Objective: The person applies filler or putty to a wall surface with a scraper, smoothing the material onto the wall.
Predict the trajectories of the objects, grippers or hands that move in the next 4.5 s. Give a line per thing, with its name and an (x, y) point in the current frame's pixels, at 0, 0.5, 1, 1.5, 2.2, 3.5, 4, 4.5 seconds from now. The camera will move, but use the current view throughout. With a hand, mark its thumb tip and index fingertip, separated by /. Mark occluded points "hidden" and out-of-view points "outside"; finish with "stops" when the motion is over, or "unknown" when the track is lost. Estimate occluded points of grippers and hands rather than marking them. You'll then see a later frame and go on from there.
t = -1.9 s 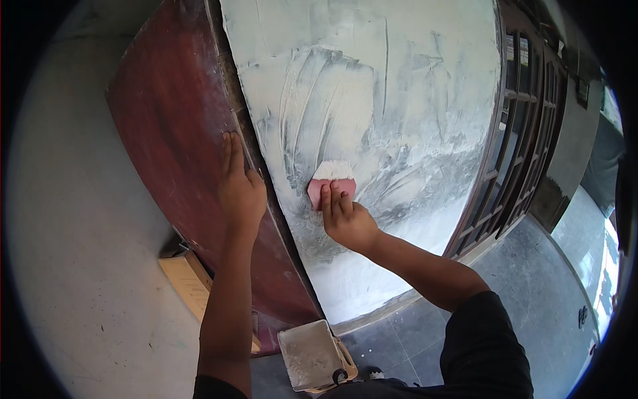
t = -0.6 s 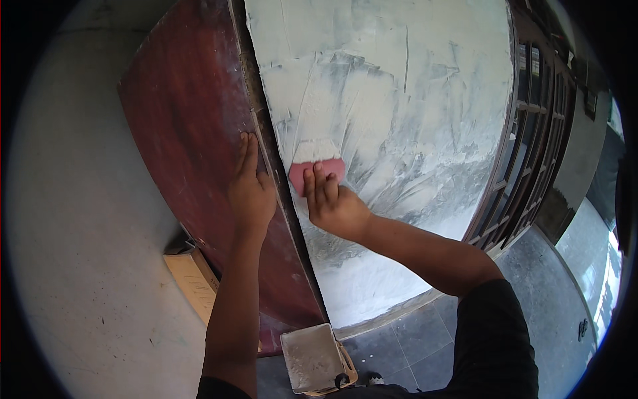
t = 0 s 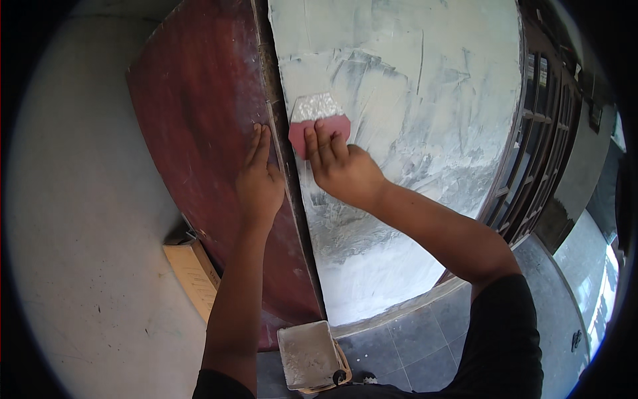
red plastic putty scraper: (318, 123) (346, 142) (336, 247) (347, 200) (338, 231) (336, 215) (362, 194) (368, 168)
left hand: (263, 162)/(264, 127) (263, 162)/(265, 128) (261, 164)/(262, 128) (266, 161)/(266, 125) (262, 170)/(260, 132) (273, 181)/(270, 146) (276, 187)/(273, 151) (282, 185)/(278, 150)
right hand: (330, 153)/(316, 130) (364, 169)/(355, 139) (349, 257)/(337, 243) (355, 224)/(344, 207) (343, 253)/(337, 236) (339, 238)/(332, 220) (364, 218)/(359, 196) (367, 197)/(366, 172)

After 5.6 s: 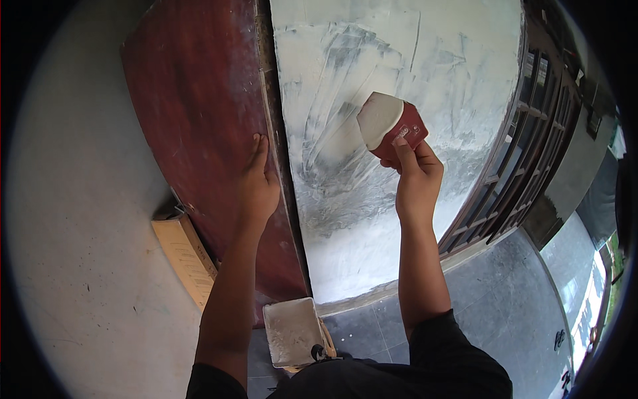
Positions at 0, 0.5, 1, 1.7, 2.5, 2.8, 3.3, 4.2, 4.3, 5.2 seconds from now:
red plastic putty scraper: (392, 126) (345, 232) (370, 243) (341, 215) (367, 225) (400, 214) (431, 178) (356, 230) (357, 234) (320, 296)
left hand: (263, 170)/(263, 137) (278, 261)/(276, 240) (278, 274)/(272, 255) (272, 218)/(262, 187) (271, 215)/(261, 185) (272, 216)/(262, 186) (271, 215)/(263, 184) (276, 216)/(267, 184) (276, 217)/(266, 186) (277, 351)/(270, 338)
right hand: (402, 138)/(393, 129) (356, 241)/(349, 234) (375, 250)/(373, 246) (331, 231)/(342, 217) (371, 237)/(369, 230) (406, 223)/(402, 218) (418, 192)/(431, 182) (361, 244)/(357, 237) (365, 248)/(360, 242) (330, 300)/(325, 297)

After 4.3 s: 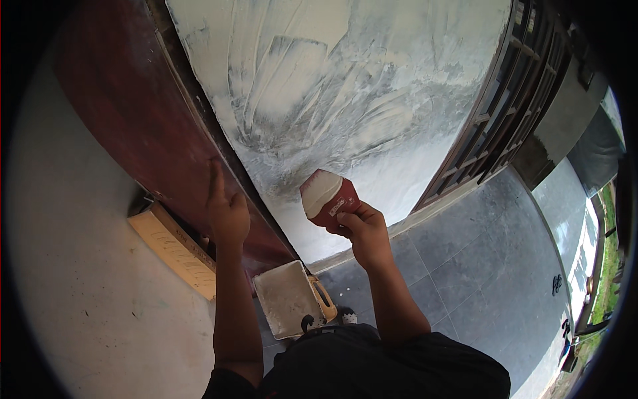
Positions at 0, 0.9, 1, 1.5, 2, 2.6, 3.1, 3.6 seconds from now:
red plastic putty scraper: (329, 199) (302, 267) (301, 274) (310, 303) (304, 286) (303, 308) (307, 304) (303, 300)
left hand: (233, 194)/(214, 161) (272, 329)/(264, 316) (274, 339)/(269, 327) (284, 350)/(287, 348) (309, 347)/(312, 346) (313, 355)/(316, 354) (313, 358)/(315, 356) (306, 358)/(308, 356)
right hand: (340, 214)/(333, 207) (314, 271)/(308, 267) (311, 276)/(306, 273) (311, 299)/(316, 299) (305, 283)/(309, 283) (303, 306)/(306, 305) (308, 299)/(306, 298) (307, 295)/(302, 295)

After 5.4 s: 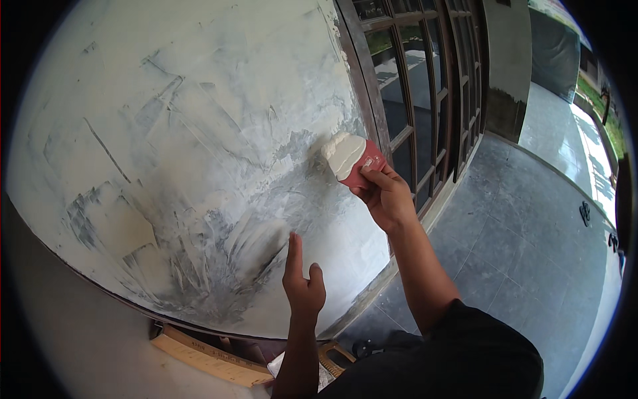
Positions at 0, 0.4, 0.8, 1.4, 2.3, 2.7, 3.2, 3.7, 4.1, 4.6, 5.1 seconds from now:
red plastic putty scraper: (354, 160) (356, 141) (351, 76) (347, 117) (323, 139) (332, 78) (356, 138) (355, 174) (322, 138) (332, 110) (337, 71)
left hand: (309, 270)/(294, 239) (322, 237)/(308, 205) (328, 210)/(310, 182) (325, 218)/(298, 195) stops
right hand: (367, 167)/(362, 155) (370, 148)/(361, 137) (365, 86)/(354, 76) (367, 137)/(352, 112) (335, 157)/(320, 142) (354, 101)/(339, 73) (375, 156)/(359, 132) (370, 189)/(353, 175) (337, 155)/(320, 141) (347, 127)/(331, 111) (361, 101)/(343, 72)

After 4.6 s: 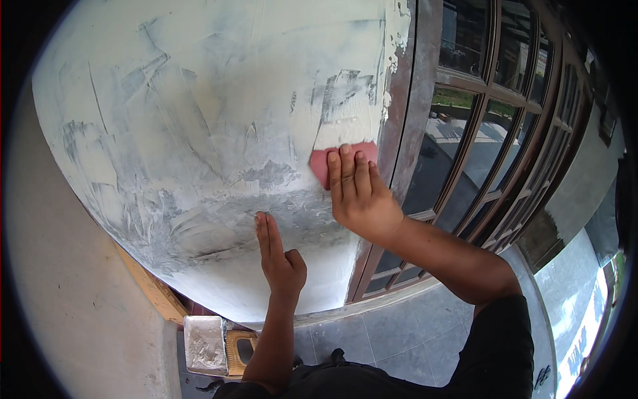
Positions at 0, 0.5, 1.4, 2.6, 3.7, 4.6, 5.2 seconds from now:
red plastic putty scraper: (343, 153) (364, 113) (334, 239) (335, 223) (353, 189) (321, 246) (329, 274)
left hand: (283, 252)/(269, 216) (276, 255)/(261, 219) (280, 251)/(264, 215) (273, 253)/(268, 218) (258, 264)/(258, 230) (265, 265)/(256, 230) (271, 290)/(278, 271)
right hand: (349, 180)/(338, 154) (374, 165)/(367, 120) (339, 258)/(331, 239) (344, 244)/(333, 225) (365, 215)/(365, 187) (336, 266)/(333, 243) (338, 289)/(335, 274)

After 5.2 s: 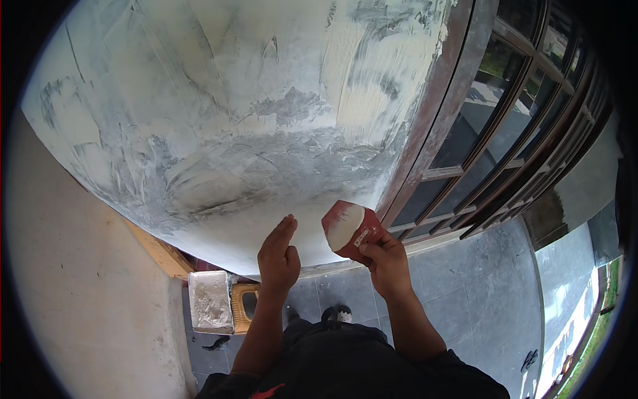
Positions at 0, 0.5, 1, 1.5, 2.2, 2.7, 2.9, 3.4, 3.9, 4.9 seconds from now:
red plastic putty scraper: (352, 228) (351, 229) (374, 156) (311, 166) (285, 171) (362, 191) (385, 193) (321, 186) (307, 179) (402, 164)
left hand: (285, 245)/(294, 223) (252, 255)/(263, 240) (232, 264)/(247, 249) (227, 270)/(241, 255) (229, 272)/(243, 256) (230, 261)/(244, 242) (233, 233)/(249, 204) (244, 205)/(263, 164) (240, 203)/(256, 162) (241, 202)/(254, 161)
right hand: (362, 246)/(358, 228) (351, 247)/(351, 233) (344, 175)/(377, 160) (284, 188)/(313, 167) (274, 195)/(281, 173) (360, 212)/(369, 198) (377, 216)/(386, 206) (305, 210)/(320, 193) (296, 207)/(307, 188) (387, 184)/(412, 167)

